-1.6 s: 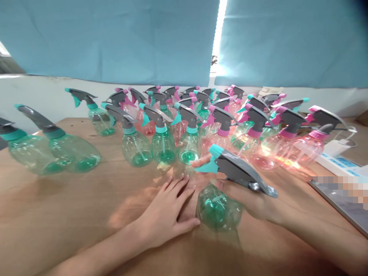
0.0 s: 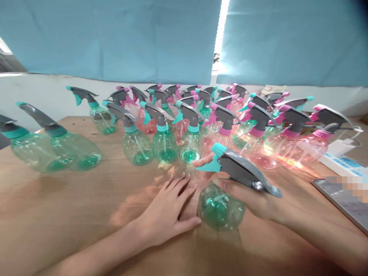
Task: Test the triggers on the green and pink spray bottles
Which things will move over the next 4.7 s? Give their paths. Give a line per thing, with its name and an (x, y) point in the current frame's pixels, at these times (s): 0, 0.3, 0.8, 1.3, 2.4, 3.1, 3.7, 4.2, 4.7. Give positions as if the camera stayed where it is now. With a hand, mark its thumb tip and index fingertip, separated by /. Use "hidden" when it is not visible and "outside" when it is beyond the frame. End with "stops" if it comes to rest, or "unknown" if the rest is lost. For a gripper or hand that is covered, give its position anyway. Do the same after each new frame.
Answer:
right hand: (218, 181)/(196, 164) (217, 182)/(203, 176) (218, 182)/(231, 188) (217, 182)/(208, 177) (216, 183)/(203, 167) (217, 183)/(206, 181) (217, 186)/(223, 192) (221, 183)/(209, 177) (220, 182)/(196, 161)

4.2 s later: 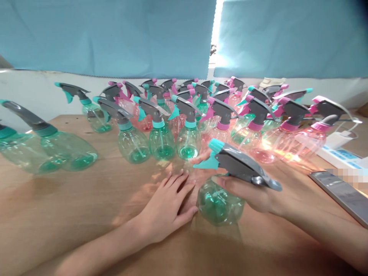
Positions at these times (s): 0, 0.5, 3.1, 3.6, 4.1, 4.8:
green spray bottle: (223, 189) (224, 188) (223, 194) (193, 213) (73, 213) (88, 153)
left hand: (196, 209)/(196, 187) (196, 209)/(196, 187) (220, 239)/(208, 179) (219, 249)/(202, 190) (97, 215)/(95, 185) (102, 157)/(83, 137)
right hand: (219, 179)/(206, 174) (217, 179)/(193, 157) (217, 180)/(221, 177) (161, 211)/(163, 184) (21, 258)/(57, 172) (100, 123)/(109, 105)

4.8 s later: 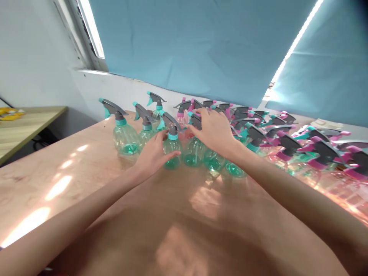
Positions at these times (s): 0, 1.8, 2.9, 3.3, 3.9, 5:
green spray bottle: (171, 145) (175, 136) stops
green spray bottle: (193, 143) (246, 197) (282, 199) (283, 198) (283, 201) (288, 204)
left hand: (181, 151)/(170, 132) (261, 233)/(243, 188) (269, 232)/(260, 187) (253, 225)/(249, 193) unknown
right hand: (189, 125)/(197, 113) (271, 186)/(260, 154) (295, 187)/(282, 175) (301, 185)/(293, 177) (294, 190)/(301, 188) (293, 190)/(283, 165)

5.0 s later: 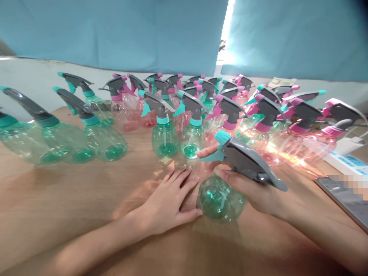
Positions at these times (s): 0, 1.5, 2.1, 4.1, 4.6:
right hand: (218, 174)/(201, 145) (220, 180)/(219, 180) (220, 178)/(225, 179) (222, 177)/(210, 169) (216, 174)/(214, 171)

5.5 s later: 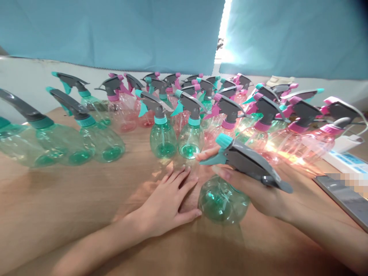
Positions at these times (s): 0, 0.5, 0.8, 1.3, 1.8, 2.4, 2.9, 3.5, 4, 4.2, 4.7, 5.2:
left hand: (201, 214)/(199, 180) (201, 214)/(199, 180) (201, 215)/(200, 179) (201, 214)/(199, 180) (200, 211)/(193, 170) (200, 212)/(193, 176) (200, 213)/(197, 180) stops
right hand: (215, 172)/(200, 155) (211, 185)/(217, 187) (213, 185)/(215, 189) (212, 182)/(196, 163) (215, 175)/(209, 164) (217, 177)/(213, 173) (218, 175)/(210, 170) (215, 177)/(205, 152) (214, 179)/(201, 151) (213, 179)/(198, 149) (214, 179)/(199, 149) (215, 180)/(200, 151)

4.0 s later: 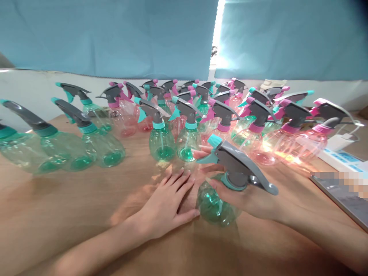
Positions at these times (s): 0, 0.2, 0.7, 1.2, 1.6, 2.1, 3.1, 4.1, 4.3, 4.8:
green spray bottle: (223, 189) (223, 189) (223, 189) (223, 189) (223, 189) (223, 189) (159, 196) (131, 140) stops
green spray bottle: (161, 136) (161, 136) (161, 136) (161, 136) (161, 136) (161, 136) (161, 136) (160, 139) (161, 139) (164, 159)
left hand: (200, 214)/(195, 182) (200, 215)/(195, 182) (200, 215)/(196, 183) (200, 215)/(196, 182) (200, 214)/(196, 182) (198, 213)/(196, 181) (173, 225)/(156, 178) (138, 155)/(124, 133) (137, 153)/(122, 130) (140, 188)/(137, 163)
right hand: (209, 181)/(197, 154) (209, 181)/(193, 153) (209, 181)/(194, 152) (210, 181)/(196, 154) (212, 178)/(194, 163) (213, 178)/(210, 172) (133, 179)/(144, 172) (141, 117)/(156, 113) (145, 115)/(158, 119) (147, 131)/(164, 140)

